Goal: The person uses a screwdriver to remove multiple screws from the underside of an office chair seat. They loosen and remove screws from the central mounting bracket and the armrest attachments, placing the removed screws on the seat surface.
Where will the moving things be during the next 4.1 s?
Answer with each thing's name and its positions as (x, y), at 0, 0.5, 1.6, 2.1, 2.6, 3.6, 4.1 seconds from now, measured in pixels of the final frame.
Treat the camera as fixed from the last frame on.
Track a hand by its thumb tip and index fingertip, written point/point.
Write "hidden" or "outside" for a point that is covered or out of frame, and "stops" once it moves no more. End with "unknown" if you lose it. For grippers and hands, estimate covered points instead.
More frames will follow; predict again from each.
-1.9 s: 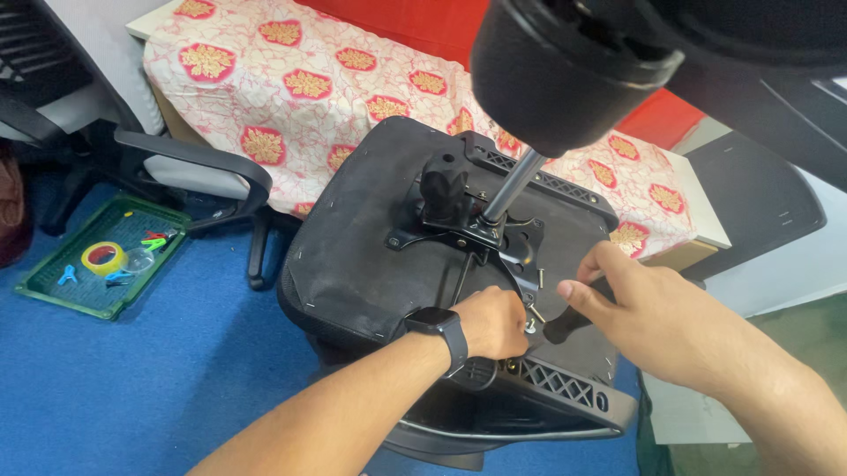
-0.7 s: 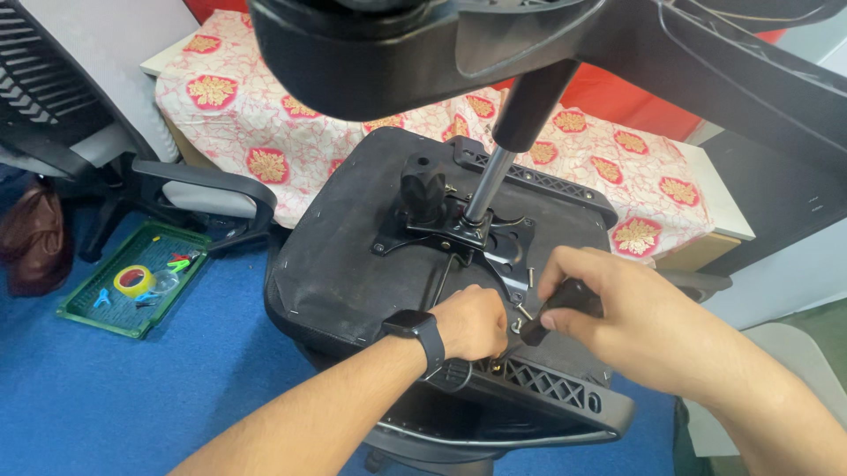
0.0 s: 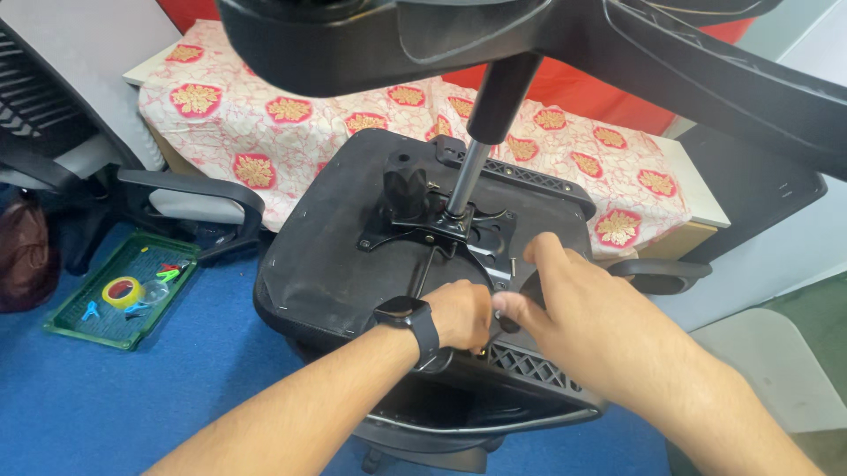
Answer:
right hand: (516, 311)/(550, 284) (521, 288)/(554, 280) (529, 297)/(545, 276) (516, 321)/(492, 294) (519, 297)/(543, 250) (524, 314)/(516, 282) (525, 337)/(490, 262)

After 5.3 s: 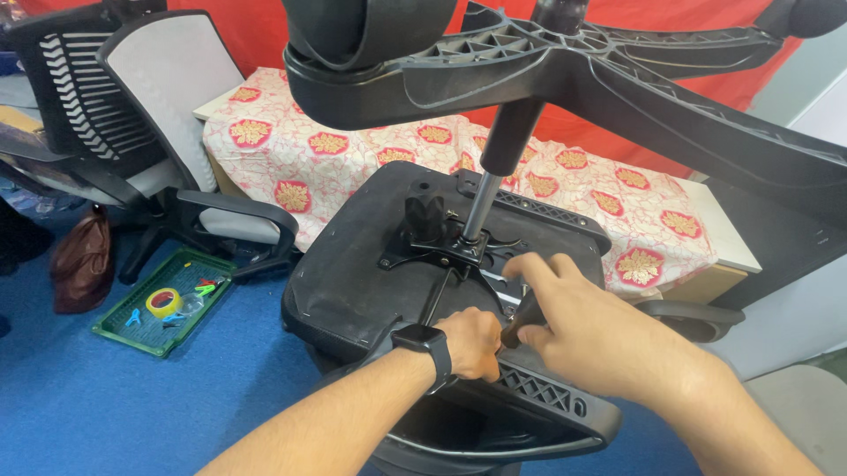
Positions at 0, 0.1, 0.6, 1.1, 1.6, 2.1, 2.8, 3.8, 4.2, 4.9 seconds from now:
right hand: (520, 333)/(514, 278) (525, 311)/(559, 298) (521, 310)/(556, 301) (521, 324)/(548, 307) (512, 349)/(508, 292) (532, 318)/(566, 304) (515, 331)/(514, 275) (521, 329)/(527, 302) (528, 321)/(541, 310) (528, 321)/(553, 317)

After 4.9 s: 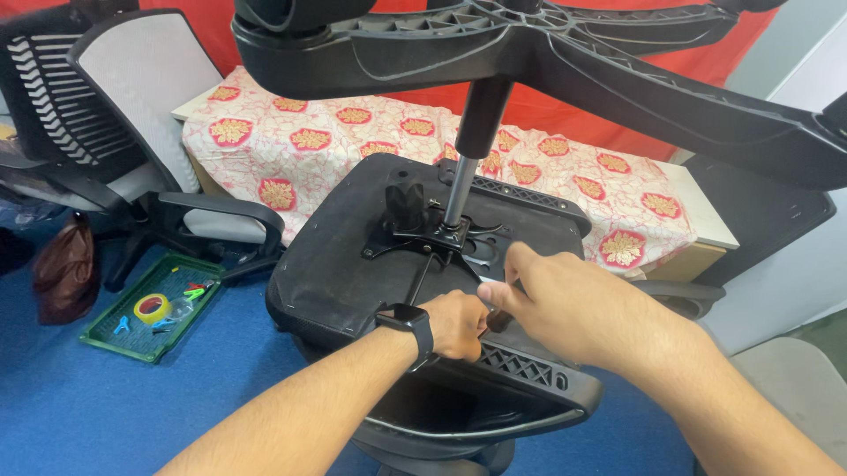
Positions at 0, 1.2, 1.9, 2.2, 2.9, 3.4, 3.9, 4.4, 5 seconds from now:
black-handled screwdriver: (499, 319) (504, 308) (505, 307) (503, 302) (544, 299) (522, 320) (507, 312) (494, 301) (502, 298)
left hand: (468, 352)/(467, 342) (464, 345)/(465, 337) (469, 349)/(468, 329) (473, 346)/(476, 329) (475, 338)/(468, 326) (453, 347)/(456, 328) (459, 344)/(467, 336) stops
right hand: (505, 298)/(530, 294) (512, 292)/(522, 277) (503, 285)/(534, 278) (512, 306)/(505, 277) (561, 287)/(570, 277) (545, 310)/(555, 300) (522, 305)/(529, 287) (487, 282)/(505, 270) (497, 305)/(486, 278)

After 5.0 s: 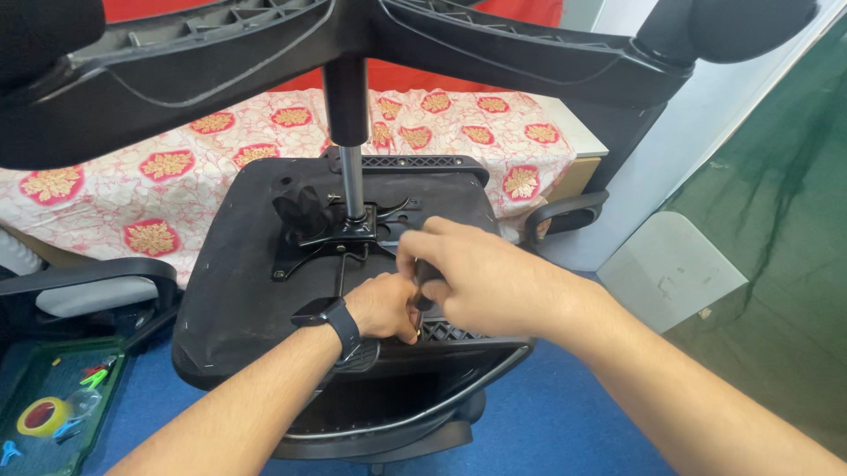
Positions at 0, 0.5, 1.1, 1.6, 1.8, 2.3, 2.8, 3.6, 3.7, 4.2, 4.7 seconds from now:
black-handled screwdriver: (425, 287) (430, 292) (449, 301) (464, 308) (463, 299) (458, 304) hidden hidden hidden hidden hidden
left hand: (409, 341)/(404, 323) (415, 340)/(413, 319) (429, 325)/(414, 319) (412, 336)/(408, 330) (417, 335)/(415, 326) (415, 331)/(412, 327) (425, 317)/(419, 310) (431, 326)/(421, 311) (432, 326)/(424, 308) (436, 310)/(423, 300) (438, 313)/(435, 296)
right hand: (423, 296)/(404, 272) (438, 303)/(412, 281) (421, 297)/(432, 267) (461, 294)/(467, 257) (455, 282)/(464, 247) (433, 261)/(458, 243) (438, 272)/(447, 240) (449, 271)/(446, 251) (449, 271)/(445, 253) (439, 279)/(449, 234) (436, 279)/(458, 235)

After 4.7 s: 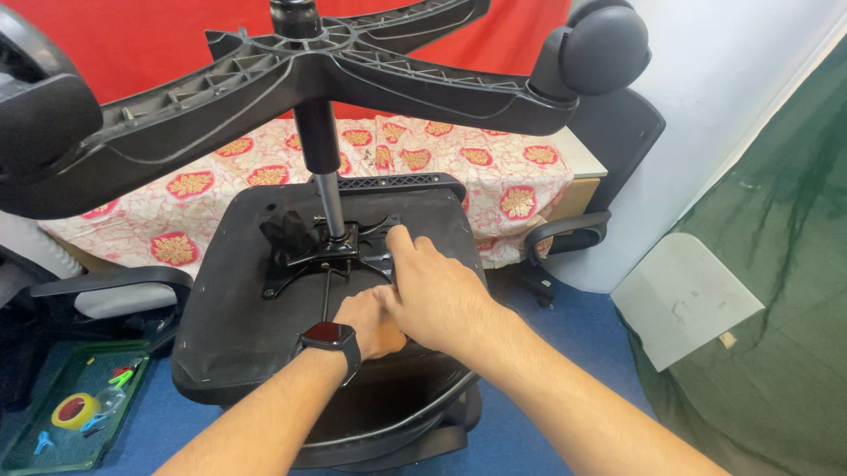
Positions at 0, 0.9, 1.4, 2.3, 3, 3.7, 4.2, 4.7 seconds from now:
black-handled screwdriver: hidden (380, 287) (375, 284) (381, 301) (389, 307) (386, 311) (389, 309) hidden
left hand: (400, 326)/(401, 310) (391, 335)/(392, 316) (390, 336)/(391, 323) (388, 339)/(386, 328) (383, 339)/(390, 334) (385, 333)/(396, 324) (384, 339)/(389, 335) (381, 339)/(387, 328)
right hand: (379, 292)/(403, 252) (383, 299)/(379, 270) (372, 302)/(361, 279) (375, 308)/(367, 270) (381, 288)/(414, 262) (389, 316)/(367, 276) (384, 288)/(405, 261) (375, 303)/(379, 285)

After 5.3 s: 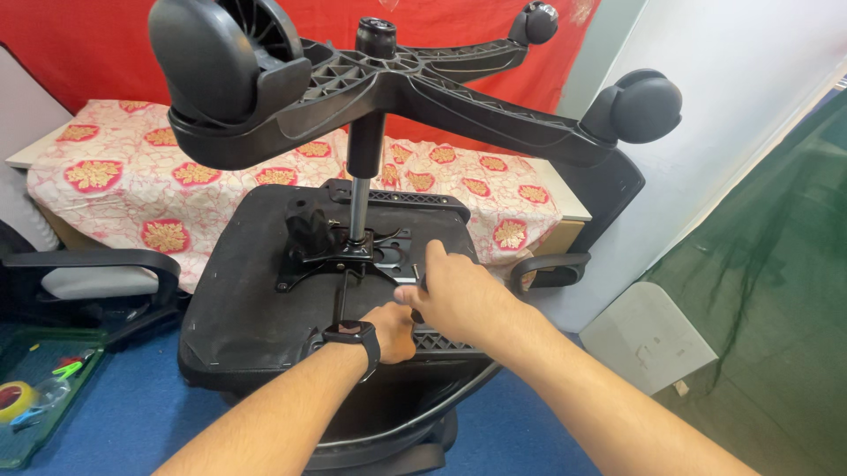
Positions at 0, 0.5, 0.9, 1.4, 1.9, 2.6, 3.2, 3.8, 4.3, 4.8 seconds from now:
black-handled screwdriver: hidden (419, 293) (414, 305) (411, 310) (416, 300) (409, 300) (418, 296) (424, 302) (445, 299) (473, 312)
left hand: (403, 342)/(412, 332) (402, 339)/(425, 317) (400, 344)/(409, 334) (404, 344)/(415, 335) (403, 347)/(411, 335) (402, 346)/(406, 335) (403, 344)/(406, 340) (407, 346)/(402, 338) (403, 343)/(403, 343) (396, 325)/(393, 317)
right hand: (407, 294)/(442, 277) (403, 312)/(408, 257) (421, 313)/(416, 296) (397, 287)/(420, 285) (409, 303)/(397, 260) (399, 297)/(407, 265) (409, 285)/(427, 256) (430, 298)/(421, 287) (445, 282)/(453, 268) (509, 304)/(503, 307)

